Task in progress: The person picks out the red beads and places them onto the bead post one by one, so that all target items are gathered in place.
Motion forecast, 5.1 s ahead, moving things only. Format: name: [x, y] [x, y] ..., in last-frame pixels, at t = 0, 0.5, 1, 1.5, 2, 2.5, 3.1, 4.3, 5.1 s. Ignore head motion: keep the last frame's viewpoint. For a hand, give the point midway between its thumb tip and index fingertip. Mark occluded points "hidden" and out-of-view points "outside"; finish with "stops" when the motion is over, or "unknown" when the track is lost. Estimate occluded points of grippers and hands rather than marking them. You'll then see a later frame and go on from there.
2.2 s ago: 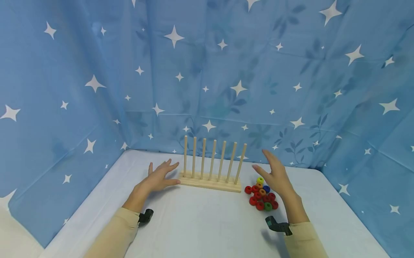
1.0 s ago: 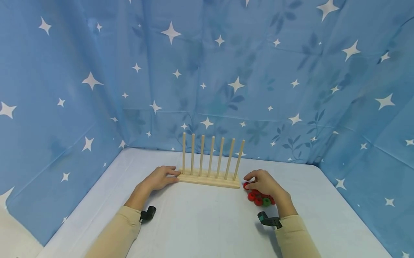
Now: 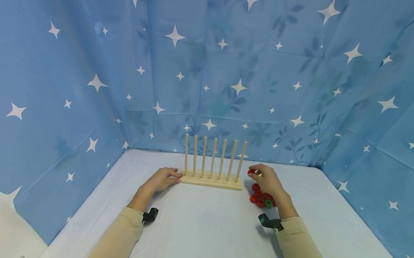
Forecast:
red bead: [251, 173] [260, 155] [264, 146] [257, 136] [244, 129] [229, 129] [215, 129] [196, 131] [192, 134]
right hand: [252, 172] [262, 154] [267, 144] [260, 134] [245, 127] [229, 127] [216, 127] [196, 130] [192, 134]

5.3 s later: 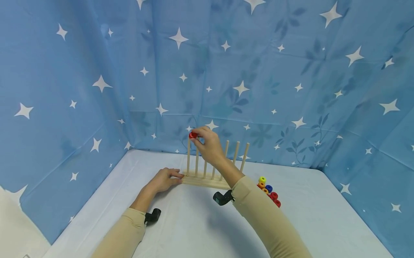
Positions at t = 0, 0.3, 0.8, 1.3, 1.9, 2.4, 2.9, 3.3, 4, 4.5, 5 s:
red bead: [193, 135] [193, 135] [190, 135] [190, 134] [189, 142] [188, 174] stops
right hand: [193, 136] [193, 135] [190, 134] [190, 135] [190, 135] [192, 135] [197, 132] [205, 129] [225, 145] [236, 148] [248, 148]

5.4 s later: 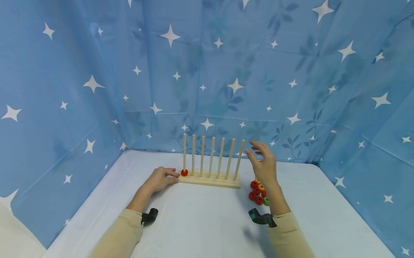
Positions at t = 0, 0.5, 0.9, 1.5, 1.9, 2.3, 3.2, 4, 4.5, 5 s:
red bead: [254, 185] [254, 185] [254, 185] [254, 185] [254, 185] [254, 185] [253, 184] [249, 184] [247, 184] [248, 177]
right hand: [251, 147] [255, 151] [256, 158] [255, 170] [254, 173] [254, 176] [255, 183] [250, 185] [249, 186] [249, 178]

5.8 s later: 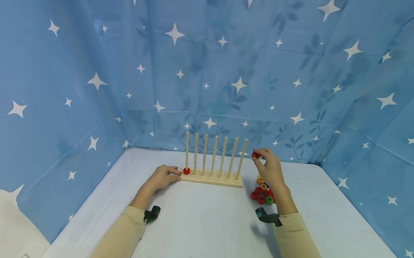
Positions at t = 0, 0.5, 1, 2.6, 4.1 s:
red bead: [256, 155] [258, 147] [248, 140] [208, 132] [194, 130]
right hand: [256, 154] [259, 148] [248, 139] [209, 132] [195, 130]

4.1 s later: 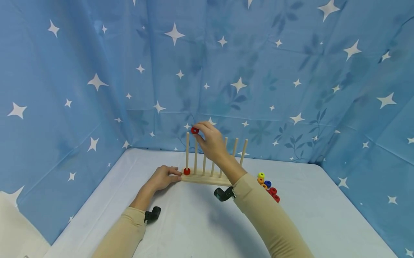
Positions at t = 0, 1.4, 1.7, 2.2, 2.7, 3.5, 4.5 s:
red bead: [195, 130] [189, 131] [188, 132] [188, 132] [188, 132] [187, 167] [187, 167]
right hand: [196, 131] [189, 132] [189, 133] [189, 134] [188, 134] [193, 131] [214, 125]

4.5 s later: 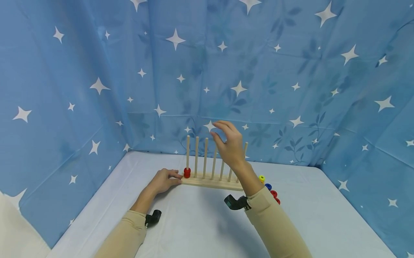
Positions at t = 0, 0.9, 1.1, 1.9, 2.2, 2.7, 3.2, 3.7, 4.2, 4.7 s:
right hand: [215, 128] [237, 140] [241, 142] [259, 149] [259, 153] [260, 164] [260, 177] [261, 190] [262, 194] [262, 195]

